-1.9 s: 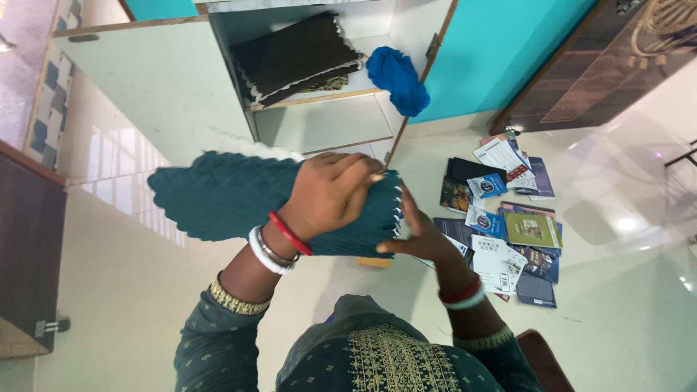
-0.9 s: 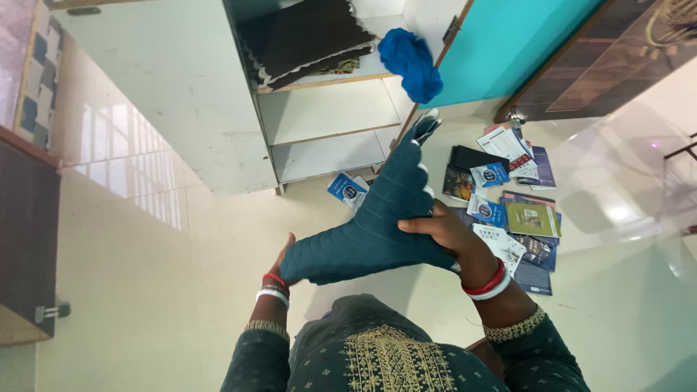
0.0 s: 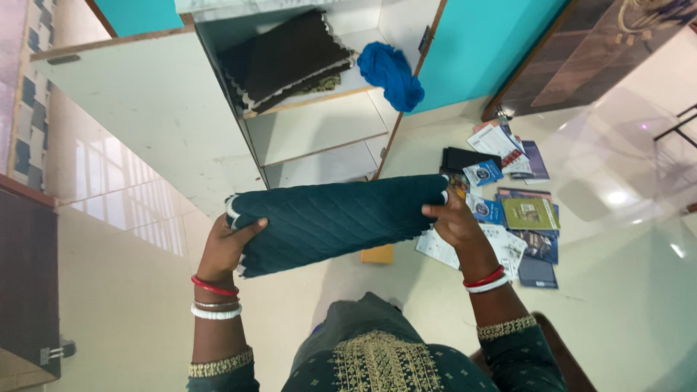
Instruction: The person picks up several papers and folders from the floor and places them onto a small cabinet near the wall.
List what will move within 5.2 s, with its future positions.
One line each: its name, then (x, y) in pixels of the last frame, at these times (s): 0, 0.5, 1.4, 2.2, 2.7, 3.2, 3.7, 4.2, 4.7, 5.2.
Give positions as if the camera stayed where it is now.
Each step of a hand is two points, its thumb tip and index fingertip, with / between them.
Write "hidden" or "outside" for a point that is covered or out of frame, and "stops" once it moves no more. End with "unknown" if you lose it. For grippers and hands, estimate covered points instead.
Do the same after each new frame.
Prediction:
dark teal quilted cloth: (338, 221) (343, 204) (366, 226) (292, 119) (304, 125) (299, 139) (270, 101) (270, 101) hidden hidden
left hand: (261, 227)/(262, 218) (279, 208)/(267, 200) (313, 247)/(308, 244) (249, 114)/(234, 98) (270, 140)/(259, 119) (287, 156)/(269, 133) (297, 202)/(283, 174) (386, 270)/(385, 263) (423, 301)/(423, 298) (495, 271)/(493, 269)
right hand: (426, 209)/(426, 184) (424, 164)/(428, 152) (404, 201)/(402, 185) (341, 78)/(338, 66) (330, 104)/(332, 84) (325, 143)/(328, 125) (389, 249)/(392, 247) (434, 352)/(434, 351) (470, 376)/(464, 372) (534, 335)/(523, 332)

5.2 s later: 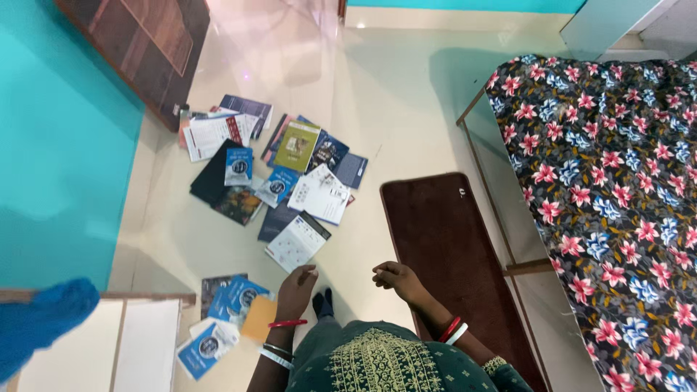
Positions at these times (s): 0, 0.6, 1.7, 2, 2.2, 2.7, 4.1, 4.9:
left hand: (314, 273)/(312, 268) (324, 231)/(324, 228) (413, 174)/(408, 175) (410, 151)/(406, 150) (401, 120)/(397, 123) (364, 82)/(360, 86) (405, 36)/(394, 44) (342, 29)/(326, 37)
right hand: (378, 269)/(373, 271) (367, 226)/(361, 228) (438, 169)/(430, 175) (429, 151)/(422, 158) (414, 127)/(407, 133) (391, 84)/(385, 92) (389, 16)/(386, 27) (319, 12)/(318, 24)

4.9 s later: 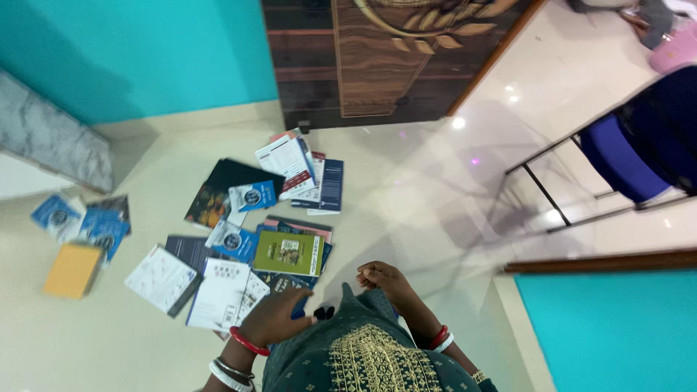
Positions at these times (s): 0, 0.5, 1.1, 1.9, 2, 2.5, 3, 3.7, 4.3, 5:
stack of folders with green 'Save the Animals' cover: (289, 252) (289, 252) (289, 252) (289, 252) (289, 252) (322, 235) (334, 224) (330, 227) (336, 219) (324, 229)
left hand: (312, 324)/(310, 295) (376, 277)/(355, 265) (437, 314)/(431, 309) (339, 231)/(334, 230) (325, 240)/(324, 238) (320, 242)/(314, 249) (340, 232)/(328, 242) (319, 235)/(318, 247) (325, 233)/(318, 235) (346, 267)/(319, 272)
right hand: (368, 270)/(359, 271) (393, 204)/(387, 209) (392, 187)/(389, 193) (336, 198)/(338, 200) (337, 200)/(341, 202) (339, 211)/(333, 200) (343, 209)/(342, 195) (343, 209)/(339, 209) (344, 198)/(340, 196) (357, 193)/(337, 186)

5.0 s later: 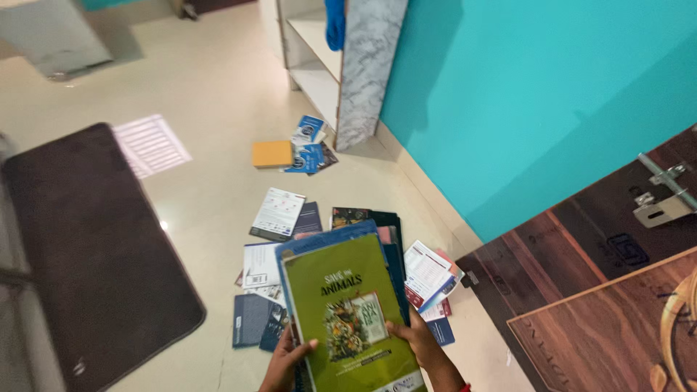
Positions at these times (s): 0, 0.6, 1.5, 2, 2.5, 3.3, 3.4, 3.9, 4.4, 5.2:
stack of folders with green 'Save the Animals' cover: (348, 314) (188, 354) outside outside outside outside outside outside outside outside
left hand: (313, 344)/(302, 319) outside/(162, 378) outside outside outside outside outside outside outside outside
right hand: (390, 321)/(389, 300) (254, 344)/(258, 293) outside outside (41, 101)/(61, 60) (40, 3)/outside outside outside outside outside

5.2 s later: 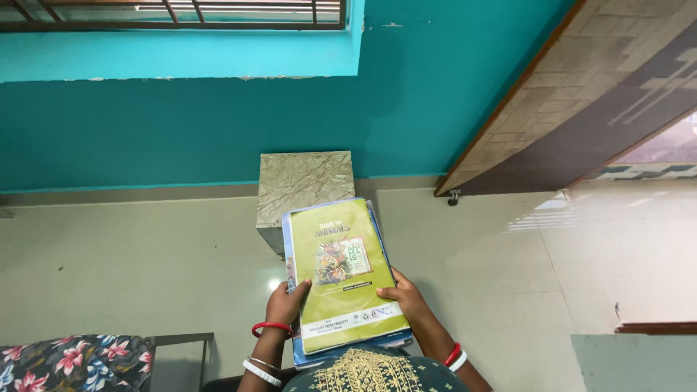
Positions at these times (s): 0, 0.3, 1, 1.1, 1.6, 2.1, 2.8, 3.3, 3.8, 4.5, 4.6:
stack of folders with green 'Save the Animals' cover: (343, 274) (313, 233) (300, 187) (308, 184) (322, 187) (318, 185) (318, 185) hidden hidden hidden hidden
left hand: (308, 281)/(301, 287) (291, 276)/(290, 281) (290, 242)/(280, 247) (298, 237)/(288, 242) (310, 244)/(302, 247) (289, 283)/(280, 284) (369, 261)/(365, 254) outside outside outside outside
right hand: (379, 292)/(377, 269) (348, 252)/(342, 237) (333, 230)/(331, 225) (341, 232)/(340, 226) (350, 233)/(353, 223) (357, 293)/(361, 291) (399, 346)/(397, 342) outside outside outside outside

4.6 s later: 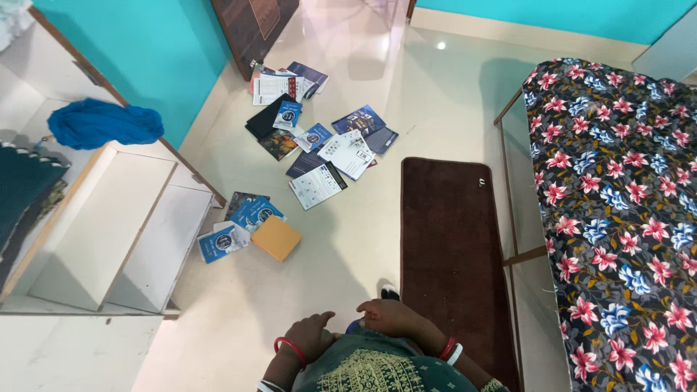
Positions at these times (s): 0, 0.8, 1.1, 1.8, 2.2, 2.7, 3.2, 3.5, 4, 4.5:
left hand: (337, 336)/(331, 315) (398, 247)/(387, 233) (395, 231)/(386, 218) (340, 179)/(337, 169) (333, 174)/(329, 165) (334, 166)/(330, 158) (377, 146)/(369, 140) (399, 133)/(389, 129) (399, 127)/(390, 122) (396, 127)/(386, 122)
right hand: (361, 323)/(360, 310) (415, 229)/(411, 222) (412, 223)/(407, 220) (350, 164)/(347, 161) (342, 159)/(341, 158) (352, 157)/(350, 155) (391, 127)/(387, 125) (413, 119)/(408, 120) stops

